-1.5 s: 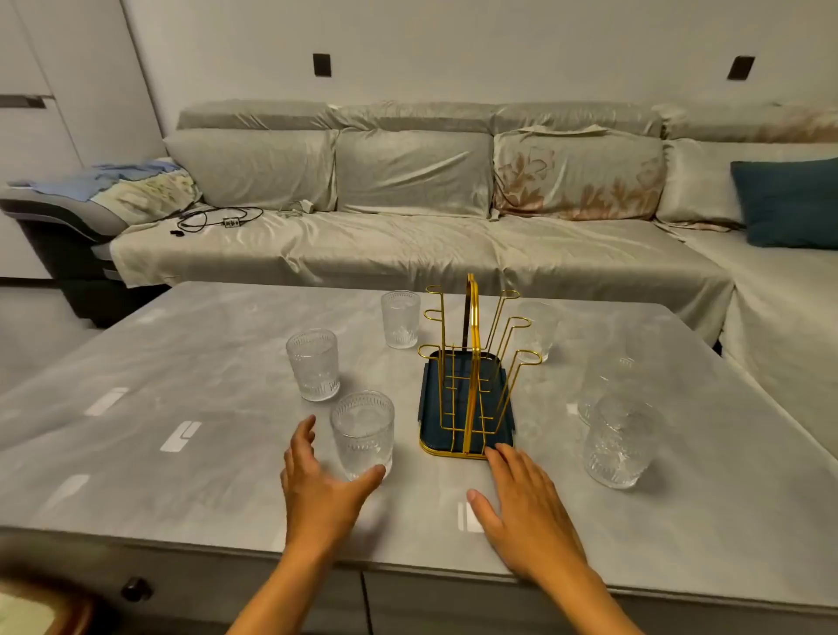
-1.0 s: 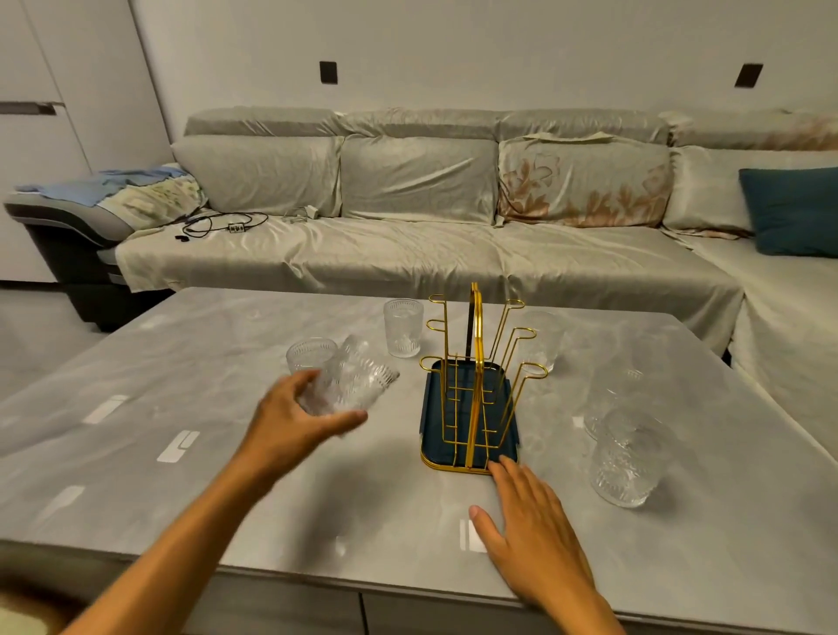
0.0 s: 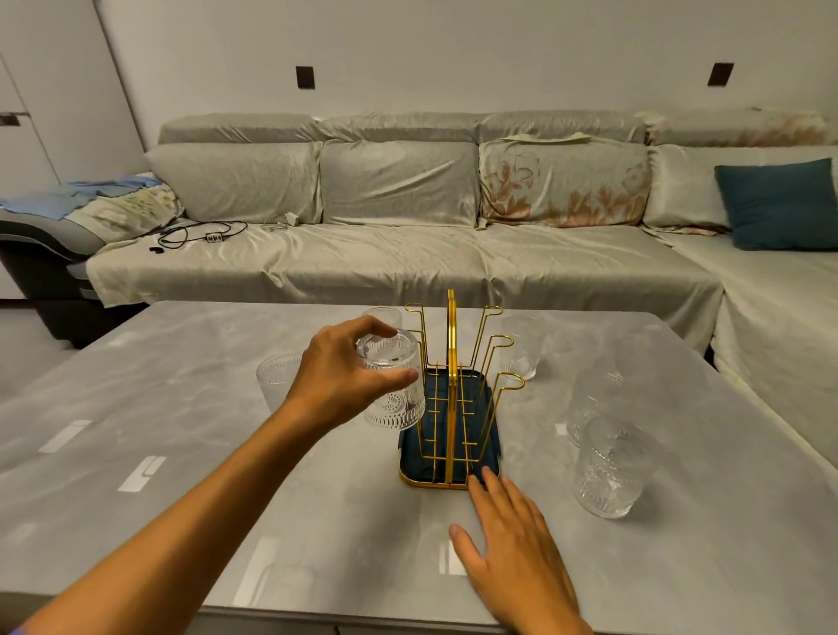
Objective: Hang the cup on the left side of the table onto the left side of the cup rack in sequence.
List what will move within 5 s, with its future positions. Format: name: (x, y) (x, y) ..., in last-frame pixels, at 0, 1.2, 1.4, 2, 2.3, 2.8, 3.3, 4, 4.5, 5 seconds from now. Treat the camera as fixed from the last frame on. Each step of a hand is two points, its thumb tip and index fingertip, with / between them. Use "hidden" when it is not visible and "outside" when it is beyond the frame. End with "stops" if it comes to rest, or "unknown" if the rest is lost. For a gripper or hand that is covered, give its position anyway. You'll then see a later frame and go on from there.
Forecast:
ribbed clear glass cup: (392, 380) (396, 405) stops
ribbed clear glass cup: (278, 382) (278, 382) (278, 382) (283, 382) (301, 328) (377, 293) (400, 316) (409, 350) stops
left hand: (417, 374)/(395, 334) (332, 383)/(307, 353) (298, 419)/(247, 394) (308, 414)/(269, 389) (310, 355)/(272, 319) (384, 291)/(362, 254) (417, 312)/(403, 275) (421, 356)/(418, 318) (405, 313)/(394, 294) (386, 364)/(363, 340)
right hand: (451, 516)/(473, 462) (453, 517)/(475, 461) (449, 514)/(471, 460) (453, 517)/(472, 460) (454, 518)/(485, 458) (452, 513)/(495, 458) (451, 514)/(495, 459) (449, 516)/(494, 459) (452, 513)/(495, 457) (446, 500)/(478, 478)

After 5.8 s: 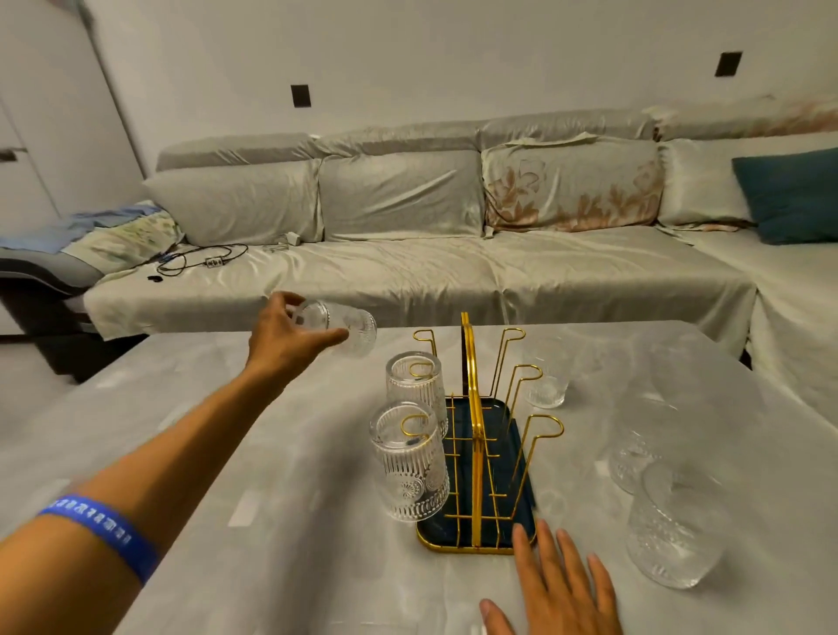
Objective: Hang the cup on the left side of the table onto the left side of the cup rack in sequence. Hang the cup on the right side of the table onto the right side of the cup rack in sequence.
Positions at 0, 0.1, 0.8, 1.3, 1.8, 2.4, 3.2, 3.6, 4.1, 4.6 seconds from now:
ribbed clear glass cup: (337, 327) (340, 300) (412, 319) (421, 337) (423, 342) stops
ribbed clear glass cup: (678, 525) (678, 525) (678, 525) (678, 525) (678, 525) (678, 525) (679, 515) (684, 422) (572, 415) (556, 448)
left hand: (353, 331)/(311, 303) (353, 302)/(308, 270) (428, 324)/(406, 278) (431, 348)/(417, 298) (432, 353)/(418, 306) (354, 367)/(340, 338) (395, 549)/(369, 493) stops
right hand: (472, 583)/(506, 544) (473, 611)/(519, 503) (473, 584)/(501, 557) (483, 574)/(511, 526) (482, 570)/(510, 531) (481, 588)/(521, 511) (638, 550)/(708, 501) (689, 418)/(763, 371) (545, 402)/(581, 353) (526, 437)/(556, 392)

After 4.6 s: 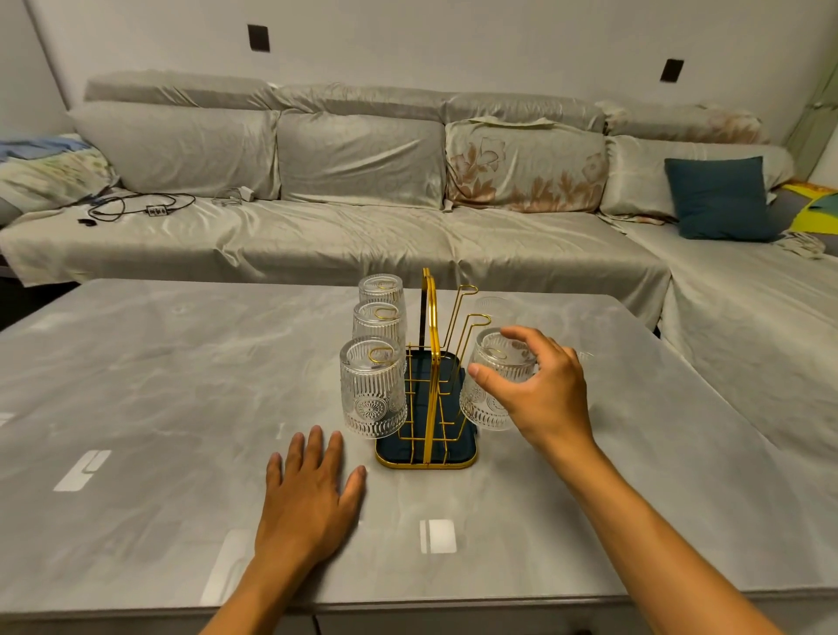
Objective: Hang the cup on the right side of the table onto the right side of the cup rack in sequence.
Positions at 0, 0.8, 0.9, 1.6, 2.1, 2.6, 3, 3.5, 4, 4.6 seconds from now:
ribbed clear glass cup: (568, 386) (568, 386) (568, 386) (583, 269) (496, 296) (481, 331) stops
ribbed clear glass cup: (491, 328) (491, 328) (491, 328) (491, 328) hidden hidden hidden hidden hidden (551, 249)
left hand: (358, 463)/(334, 422) (358, 463)/(333, 421) (360, 464)/(334, 421) (360, 463)/(335, 421) (360, 460)/(333, 418) (360, 461)/(334, 418) (361, 460)/(334, 418) (363, 453)/(341, 415) (346, 446)/(336, 408) (345, 454)/(323, 417)
right hand: (474, 365)/(501, 331) (561, 371)/(602, 356) (553, 395)/(607, 373) (589, 255)/(629, 237) (475, 279)/(496, 255) (463, 320)/(482, 294) (462, 332)/(480, 304) (519, 329)/(529, 325) (489, 336)/(505, 327) (539, 245)/(582, 234)

